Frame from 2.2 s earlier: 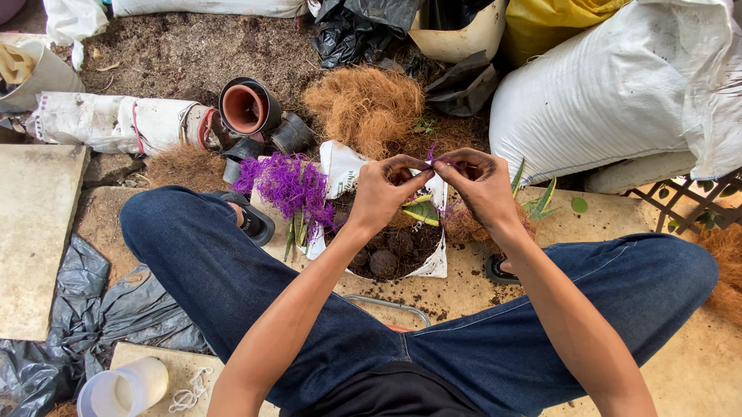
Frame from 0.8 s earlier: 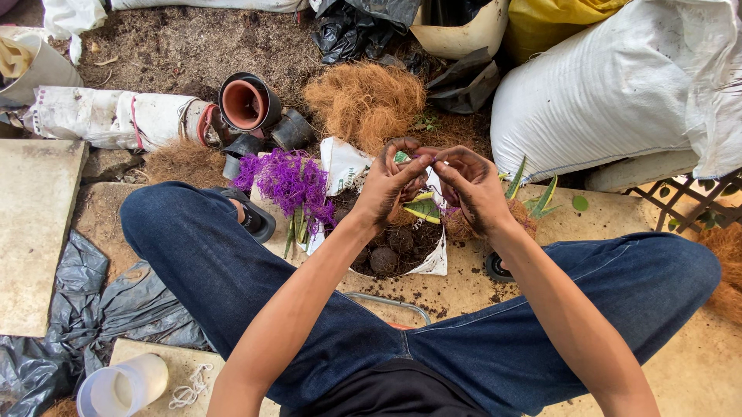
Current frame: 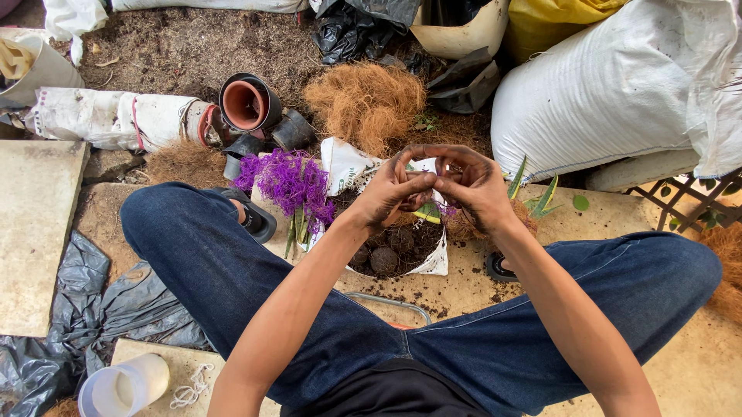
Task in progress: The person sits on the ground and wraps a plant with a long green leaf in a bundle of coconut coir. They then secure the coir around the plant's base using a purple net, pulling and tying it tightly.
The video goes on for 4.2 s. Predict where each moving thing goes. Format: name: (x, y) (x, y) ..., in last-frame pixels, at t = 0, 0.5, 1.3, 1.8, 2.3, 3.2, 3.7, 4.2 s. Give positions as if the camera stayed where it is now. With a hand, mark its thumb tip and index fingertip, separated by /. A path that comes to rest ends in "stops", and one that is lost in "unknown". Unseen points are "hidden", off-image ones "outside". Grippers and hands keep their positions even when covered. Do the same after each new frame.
left hand: (430, 178)/(432, 154) (426, 171)/(431, 159) (427, 163)/(430, 162) (430, 177)/(432, 171) (430, 170)/(431, 163) (432, 165)/(433, 162) (427, 162)/(425, 156) (428, 162)/(428, 157)
right hand: (434, 184)/(433, 153) (437, 176)/(438, 171) (442, 174)/(438, 179) (434, 191)/(434, 180) (434, 179)/(431, 177) (451, 166)/(449, 171) (445, 171)/(438, 171) (442, 175)/(436, 175)

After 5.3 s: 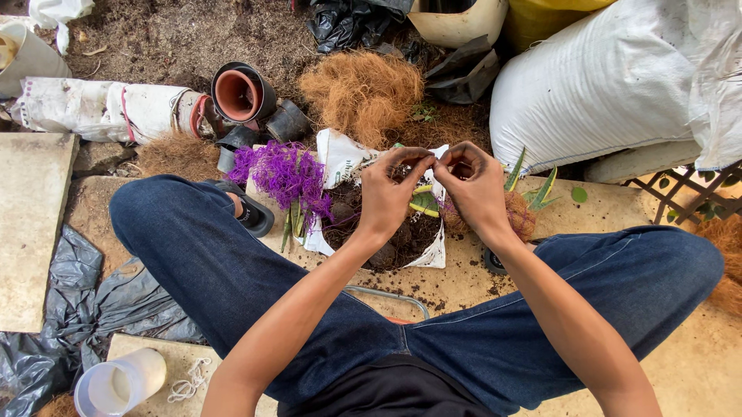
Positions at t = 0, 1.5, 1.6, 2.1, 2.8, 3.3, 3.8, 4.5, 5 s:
purple net strand: (435, 161) (428, 163) (431, 160) (433, 156) (429, 172) (433, 182) (433, 183) (432, 181) (424, 166)
left hand: (429, 166)/(429, 156) (425, 158)/(425, 153) (424, 159)/(427, 153) (421, 155)/(421, 148) (416, 164)/(416, 157) (415, 174)/(417, 167) (416, 173)/(417, 165) (399, 154)/(399, 154) (384, 143)/(381, 144)
right hand: (436, 166)/(441, 167) (434, 170)/(434, 165) (436, 168)/(437, 162) (448, 154)/(443, 156) (442, 171)/(440, 173) (451, 176)/(449, 178) (446, 178)/(438, 183) (462, 181)/(458, 182) (462, 162)/(461, 165)

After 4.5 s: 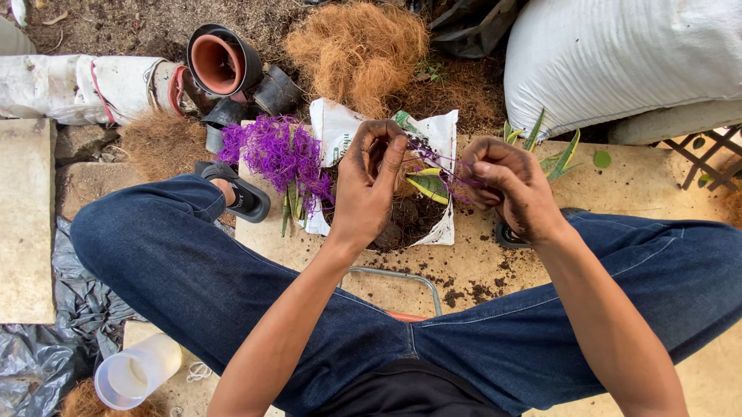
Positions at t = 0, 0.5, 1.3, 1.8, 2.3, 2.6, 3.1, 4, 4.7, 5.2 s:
purple net strand: (443, 169) (434, 152) (433, 178) (447, 134) (418, 166) (421, 137) (437, 166) (403, 184) (403, 172) (430, 158)
left hand: (404, 142)/(403, 139) (386, 130)/(382, 128) (416, 175)/(404, 165) (405, 154)/(395, 145) (418, 167)/(413, 160) (402, 143)/(401, 142) (404, 155)/(394, 144) (410, 148)/(408, 140) (407, 143)/(406, 134) (422, 168)/(423, 164)
right hand: (478, 167)/(473, 167) (477, 144)/(475, 147) (425, 191)/(421, 138) (504, 118)/(497, 135) (417, 179)/(408, 180) (440, 145)/(419, 129) (442, 143)/(446, 143) (463, 136)/(451, 104) (550, 91)/(533, 80) (437, 166)/(440, 167)

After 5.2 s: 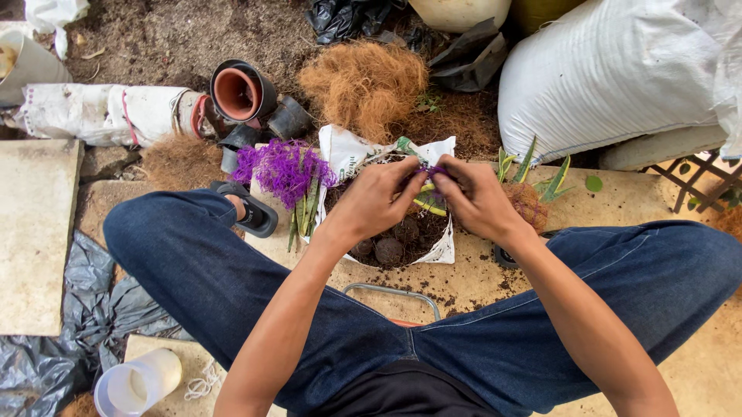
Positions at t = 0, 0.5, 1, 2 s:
purple net strand: (428, 171) (425, 212) (431, 220) (429, 196)
left hand: (420, 179)/(421, 177) (437, 200)/(440, 202) (438, 203)/(438, 212) (430, 197)/(434, 198)
right hand: (434, 179)/(437, 181) (446, 196)/(438, 199) (442, 201)/(442, 203) (450, 195)/(454, 187)

